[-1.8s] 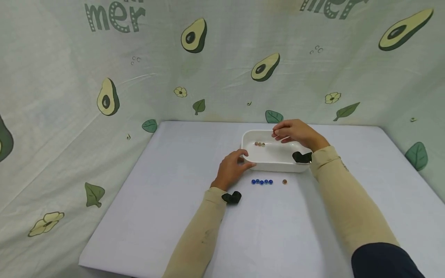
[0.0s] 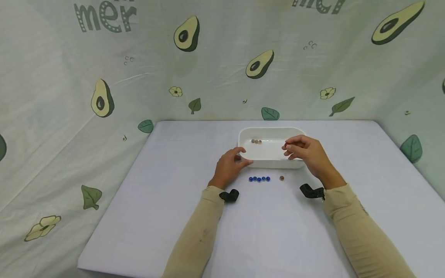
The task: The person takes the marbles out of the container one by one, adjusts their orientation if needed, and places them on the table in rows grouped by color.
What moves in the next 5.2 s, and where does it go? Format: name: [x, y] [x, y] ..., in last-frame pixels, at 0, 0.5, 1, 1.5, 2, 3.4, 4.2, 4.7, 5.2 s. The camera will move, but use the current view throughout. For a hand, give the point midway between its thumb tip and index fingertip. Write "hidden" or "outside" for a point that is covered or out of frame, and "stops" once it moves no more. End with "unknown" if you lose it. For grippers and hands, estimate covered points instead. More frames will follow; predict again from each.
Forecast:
amber glass marble: [283, 148] [289, 154] [291, 164] [288, 173] [289, 177] [286, 178] stops
right hand: [290, 146] [296, 153] [298, 164] [296, 174] [294, 178] [290, 181] [290, 179] [294, 177] [299, 177]

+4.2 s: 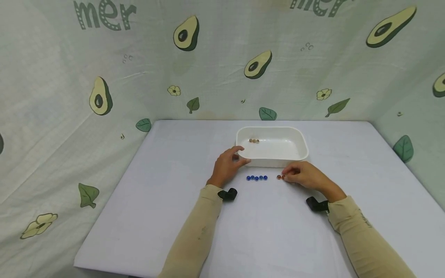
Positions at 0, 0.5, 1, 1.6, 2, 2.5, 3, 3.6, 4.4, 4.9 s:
right hand: [287, 178] [291, 175] [296, 175] [295, 169] [292, 159] [289, 146] [286, 138] [282, 132] [271, 128] [266, 135]

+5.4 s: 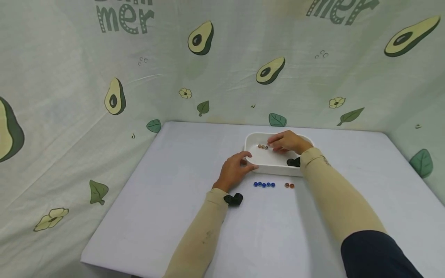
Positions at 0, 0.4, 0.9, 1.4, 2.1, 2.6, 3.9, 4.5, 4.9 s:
amber glass marble: [266, 147] [266, 147] [265, 149] [263, 150] [264, 151] [270, 147] [280, 146] [284, 149] [288, 151]
right hand: [272, 145] [270, 147] [269, 149] [267, 151] [267, 152] [272, 145] [284, 144] [288, 147] [293, 149]

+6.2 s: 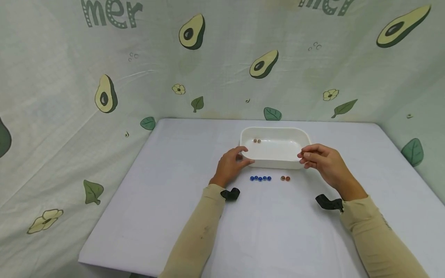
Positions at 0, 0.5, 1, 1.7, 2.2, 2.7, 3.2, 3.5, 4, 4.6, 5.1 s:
amber glass marble: [300, 155] [300, 168] [295, 173] [295, 173] [293, 177] stops
right hand: [307, 154] [307, 167] [303, 173] [299, 176] [297, 180] [296, 180] [296, 180] [295, 180] [296, 179] [303, 177] [306, 165]

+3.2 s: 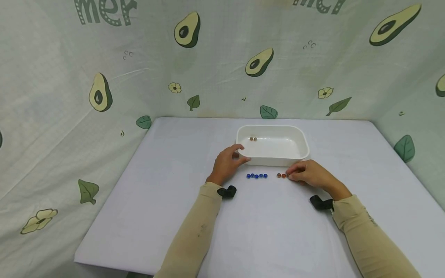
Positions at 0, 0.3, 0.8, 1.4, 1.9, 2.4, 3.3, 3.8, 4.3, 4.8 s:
right hand: [291, 177] [291, 177] [292, 176] [299, 175] [302, 163] [297, 144] [277, 135] [270, 130] [263, 129] [260, 136]

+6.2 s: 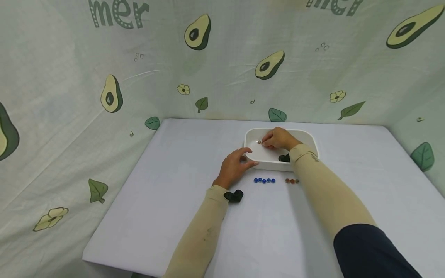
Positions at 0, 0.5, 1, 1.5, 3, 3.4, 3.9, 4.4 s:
amber glass marble: [263, 143] [263, 144] [267, 142] [269, 131] [288, 145] [291, 152] [302, 161] [306, 169]
right hand: [266, 144] [266, 145] [270, 139] [271, 130] [294, 145] [298, 152] [309, 162] [315, 172]

